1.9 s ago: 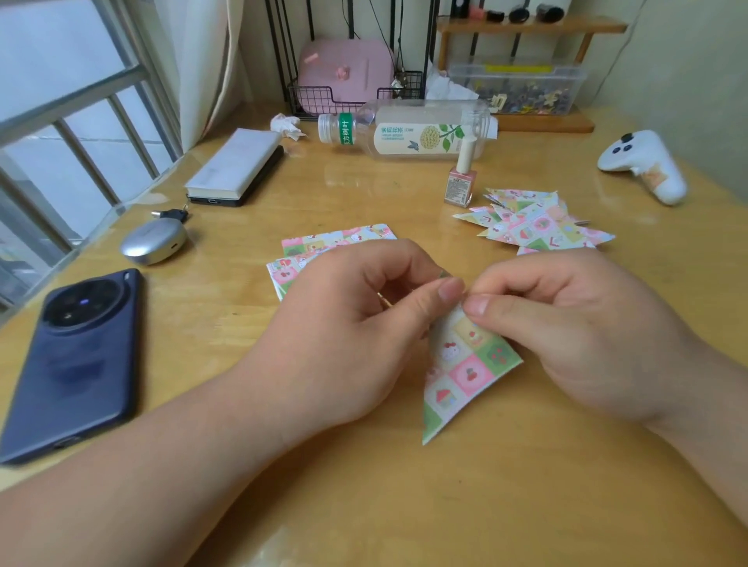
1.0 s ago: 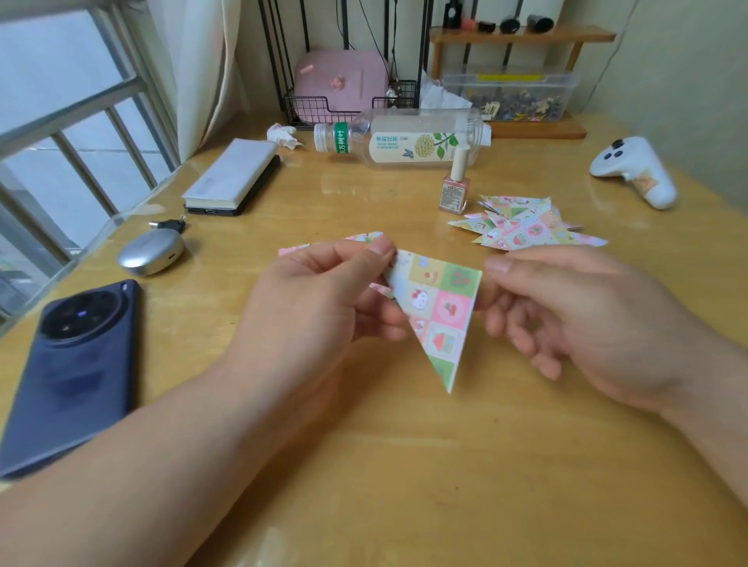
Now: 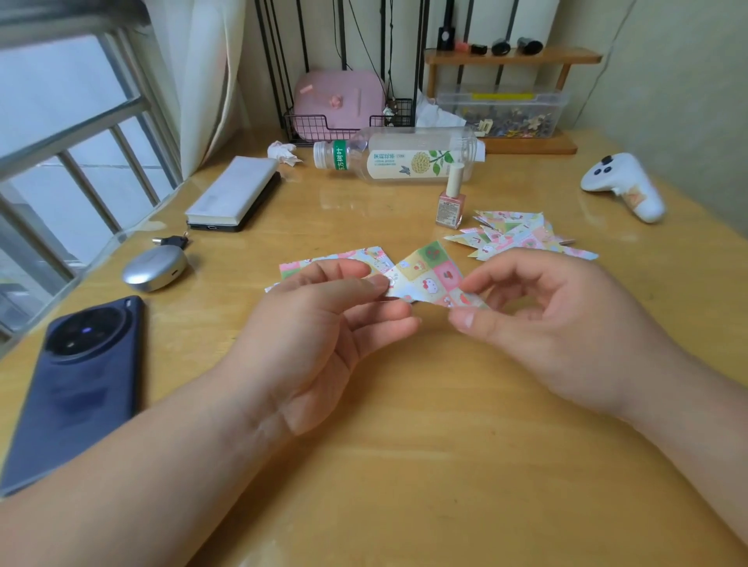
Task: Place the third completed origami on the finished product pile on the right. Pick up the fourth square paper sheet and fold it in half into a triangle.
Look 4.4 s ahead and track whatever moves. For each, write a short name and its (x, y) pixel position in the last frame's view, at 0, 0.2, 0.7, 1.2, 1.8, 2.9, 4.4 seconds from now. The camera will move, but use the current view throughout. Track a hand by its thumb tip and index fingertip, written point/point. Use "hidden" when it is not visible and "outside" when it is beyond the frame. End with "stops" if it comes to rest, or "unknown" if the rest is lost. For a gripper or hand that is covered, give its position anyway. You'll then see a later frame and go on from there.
folded patterned paper triangle: (430, 281) (447, 285) (502, 245) (441, 280) (496, 218) (527, 245) (527, 245)
patterned paper sheet with white back: (351, 257) (351, 257) (351, 257) (351, 257) (351, 257) (379, 288) (413, 275)
left hand: (392, 283)/(376, 267) (418, 307)/(399, 281) (436, 293)/(409, 272) (426, 326)/(406, 322) (386, 270)/(383, 257) (388, 307)/(376, 287) (378, 245)/(384, 270)
right hand: (447, 320)/(458, 295) (430, 348)/(454, 289) (485, 269)/(477, 278) (490, 274)/(500, 282) (556, 231)/(557, 249) (459, 334)/(470, 340) (458, 291)/(454, 276)

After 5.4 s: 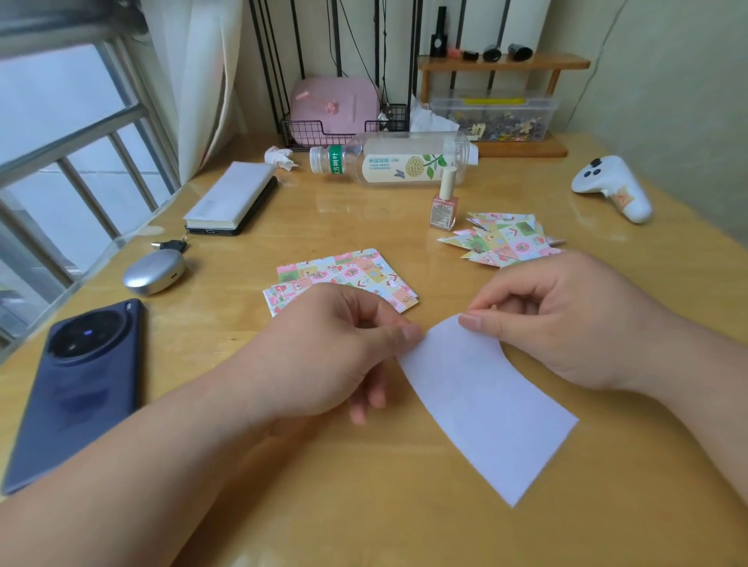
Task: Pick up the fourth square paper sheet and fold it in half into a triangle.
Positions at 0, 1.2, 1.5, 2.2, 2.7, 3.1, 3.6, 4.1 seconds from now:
patterned paper sheet with white back: (485, 403) (487, 380) (483, 384) (476, 384) (490, 385) (488, 378) (488, 373) (494, 380)
left hand: (419, 329)/(403, 361) (410, 379)/(429, 372) (427, 360)/(423, 368) (441, 375)/(433, 378) (451, 387)/(437, 385) (448, 418)/(453, 381) (437, 404)/(451, 382) (458, 396)/(461, 381)
right hand: (462, 319)/(471, 327) (460, 340)/(463, 341) (461, 348)/(454, 333) (479, 365)/(462, 344) (485, 368)/(472, 352) (490, 366)/(465, 336) (490, 370)/(467, 340) (498, 379)/(470, 343)

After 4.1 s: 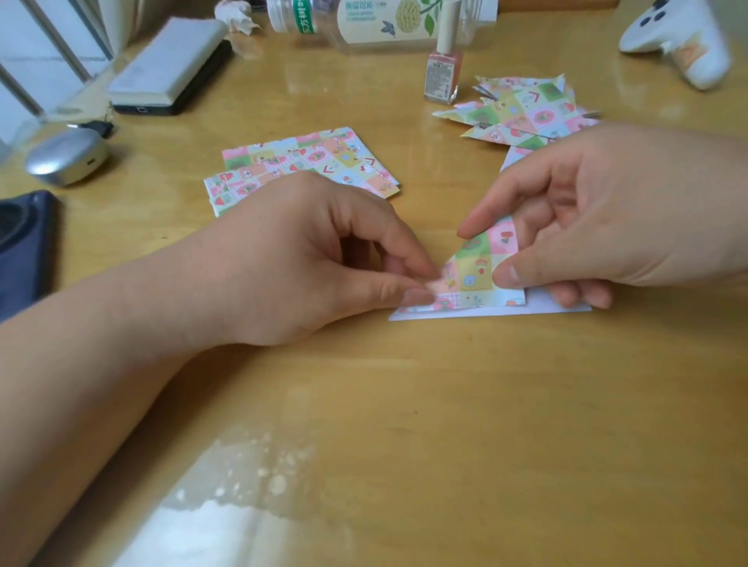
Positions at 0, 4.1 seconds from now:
left hand: (435, 299)/(442, 282) (448, 300)/(450, 300)
right hand: (492, 280)/(458, 235) (480, 313)/(443, 216)

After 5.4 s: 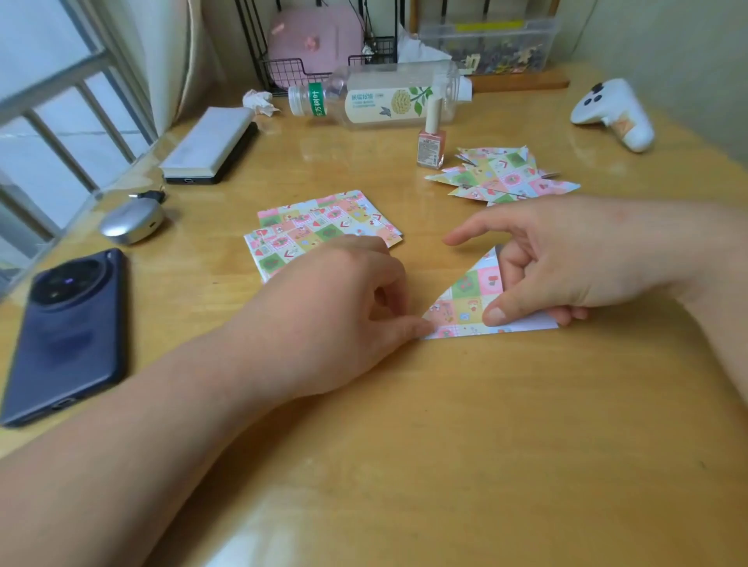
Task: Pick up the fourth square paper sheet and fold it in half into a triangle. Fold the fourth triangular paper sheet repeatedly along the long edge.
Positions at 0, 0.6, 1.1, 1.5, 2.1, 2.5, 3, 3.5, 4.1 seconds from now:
patterned paper sheet with white back: (479, 304) (489, 300) (508, 312) (500, 331) (489, 309) (487, 278) (483, 272) (450, 241) (444, 288)
left hand: (442, 318)/(398, 317) (462, 304)/(429, 320) (482, 296)/(468, 311) (483, 307)/(466, 317) (462, 302)/(447, 306) (433, 285)/(426, 298) (446, 292)/(424, 261) (423, 252)/(399, 229) (428, 293)/(409, 279)
right hand: (481, 320)/(440, 238) (475, 322)/(475, 253) (466, 277)/(473, 265) (480, 292)/(466, 305) (529, 262)/(518, 263) (503, 222)/(493, 226) (479, 249)/(455, 205) (463, 204)/(498, 221) (452, 293)/(462, 297)

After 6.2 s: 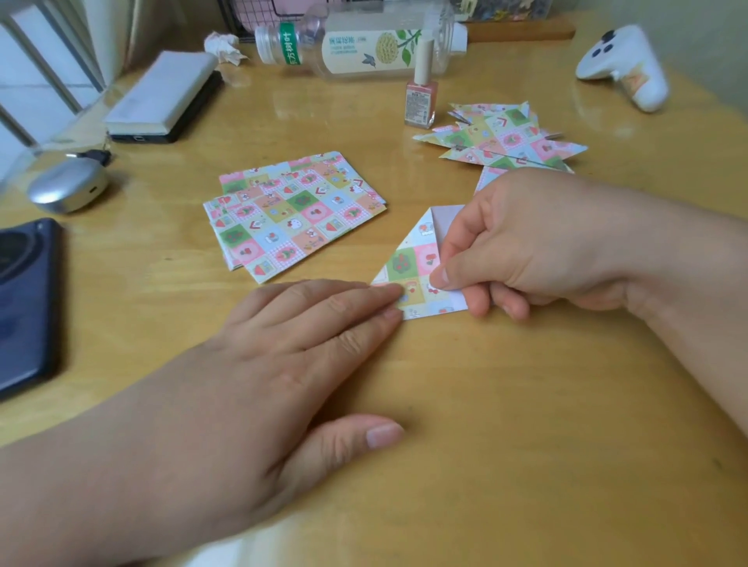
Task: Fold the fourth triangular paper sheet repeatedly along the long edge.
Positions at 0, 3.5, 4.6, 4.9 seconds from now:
patterned paper sheet with white back: (423, 271) (424, 268) (442, 269) (438, 272)
left hand: (421, 399)/(423, 306) (399, 262)/(392, 234) (434, 226)/(416, 250) (425, 221)/(427, 255)
right hand: (434, 280)/(446, 281) (452, 318)/(394, 313) (431, 240)/(437, 243) (433, 216)/(436, 224)

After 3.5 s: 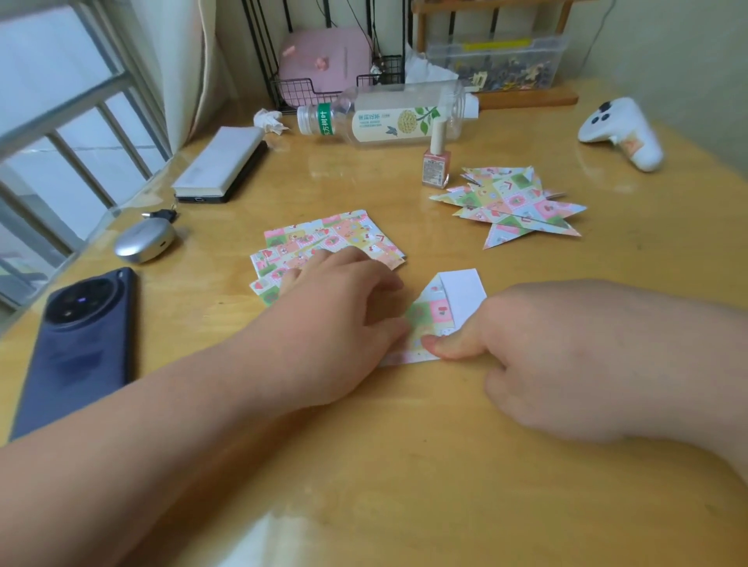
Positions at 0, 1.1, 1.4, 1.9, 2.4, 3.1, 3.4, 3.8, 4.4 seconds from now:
patterned paper sheet with white back: (437, 316) (452, 318) (447, 321) (446, 300) (472, 293) (475, 315) (458, 318) (460, 312) (449, 358)
left hand: (415, 311)/(410, 285) (444, 282)/(430, 302) (437, 279)/(439, 307) (424, 267)/(417, 311) (412, 277)/(396, 315) (470, 294)/(456, 305) (445, 265)/(447, 282) (425, 263)/(432, 280) (403, 310)/(398, 332)
right hand: (463, 361)/(411, 355) (443, 293)/(448, 296) (443, 275)/(446, 282) (522, 193)/(512, 213) (483, 249)/(478, 247) (477, 269)/(483, 261) (472, 263)/(490, 260) (475, 241)/(473, 232) (433, 289)/(427, 290)

